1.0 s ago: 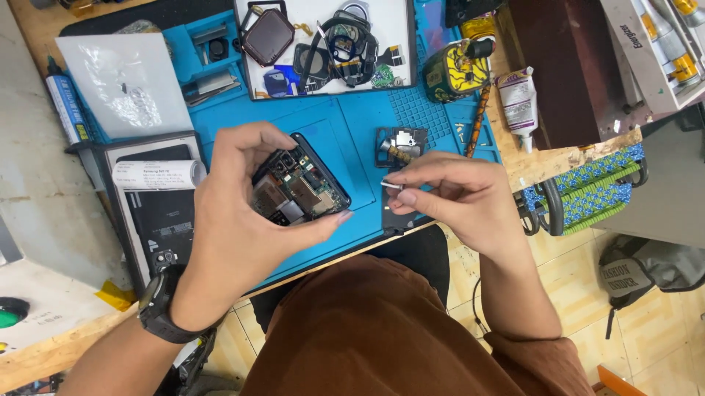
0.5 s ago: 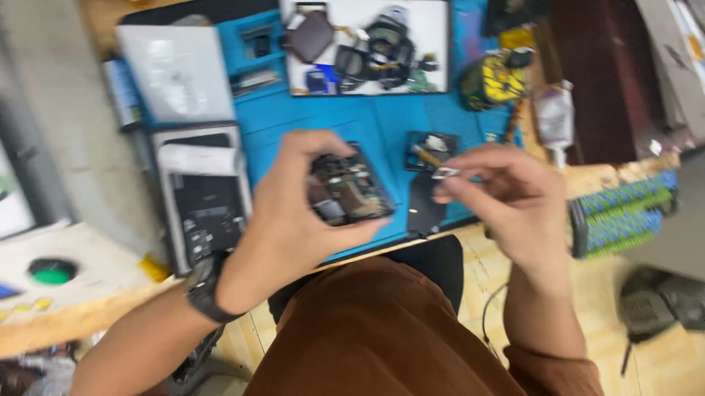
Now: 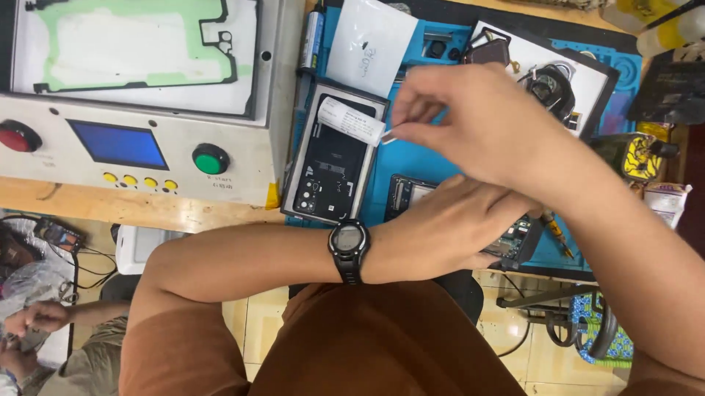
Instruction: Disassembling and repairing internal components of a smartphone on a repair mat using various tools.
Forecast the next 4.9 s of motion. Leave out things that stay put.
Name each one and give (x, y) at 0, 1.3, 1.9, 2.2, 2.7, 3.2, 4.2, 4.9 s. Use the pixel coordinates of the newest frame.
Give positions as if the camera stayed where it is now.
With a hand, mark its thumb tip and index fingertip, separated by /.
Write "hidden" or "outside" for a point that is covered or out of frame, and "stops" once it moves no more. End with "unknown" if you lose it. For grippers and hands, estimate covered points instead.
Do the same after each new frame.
opened black smartphone chassis: (463, 218) (454, 192) (449, 196) (452, 195) (451, 193) (449, 193) (452, 193) (466, 196)
small silver SIM tray: (389, 136) (333, 159) stops
phone motherboard with metal shields: (511, 238) (491, 203) (486, 208) (486, 208) (485, 206) (484, 206) (488, 206) (500, 206)
left hand: (490, 262)/(538, 208) (494, 231)/(509, 185) (489, 234)/(512, 189) (482, 243)/(524, 175) (482, 236)/(512, 173) (480, 236)/(509, 173) (480, 238)/(522, 175) (487, 236)/(522, 176)
right hand: (396, 134)/(400, 131) (511, 223)/(509, 202) (500, 208)/(497, 211) (502, 207)/(498, 215) (501, 207)/(502, 209) (501, 208)/(501, 208) (503, 208)/(502, 208) (537, 220)/(515, 210)

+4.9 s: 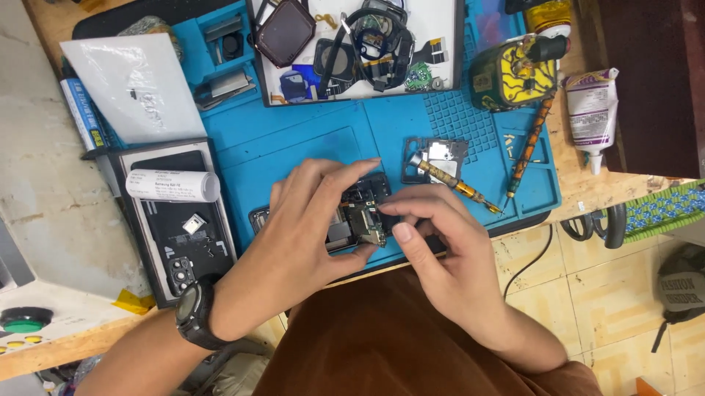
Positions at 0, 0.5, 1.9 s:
opened black smartphone chassis: (326, 218) (366, 198) (360, 189)
left hand: (376, 245)/(377, 168) (372, 229)/(365, 180) (369, 230)/(353, 179)
right hand: (401, 225)/(382, 213) (440, 229)/(426, 217) (369, 246)/(419, 246)

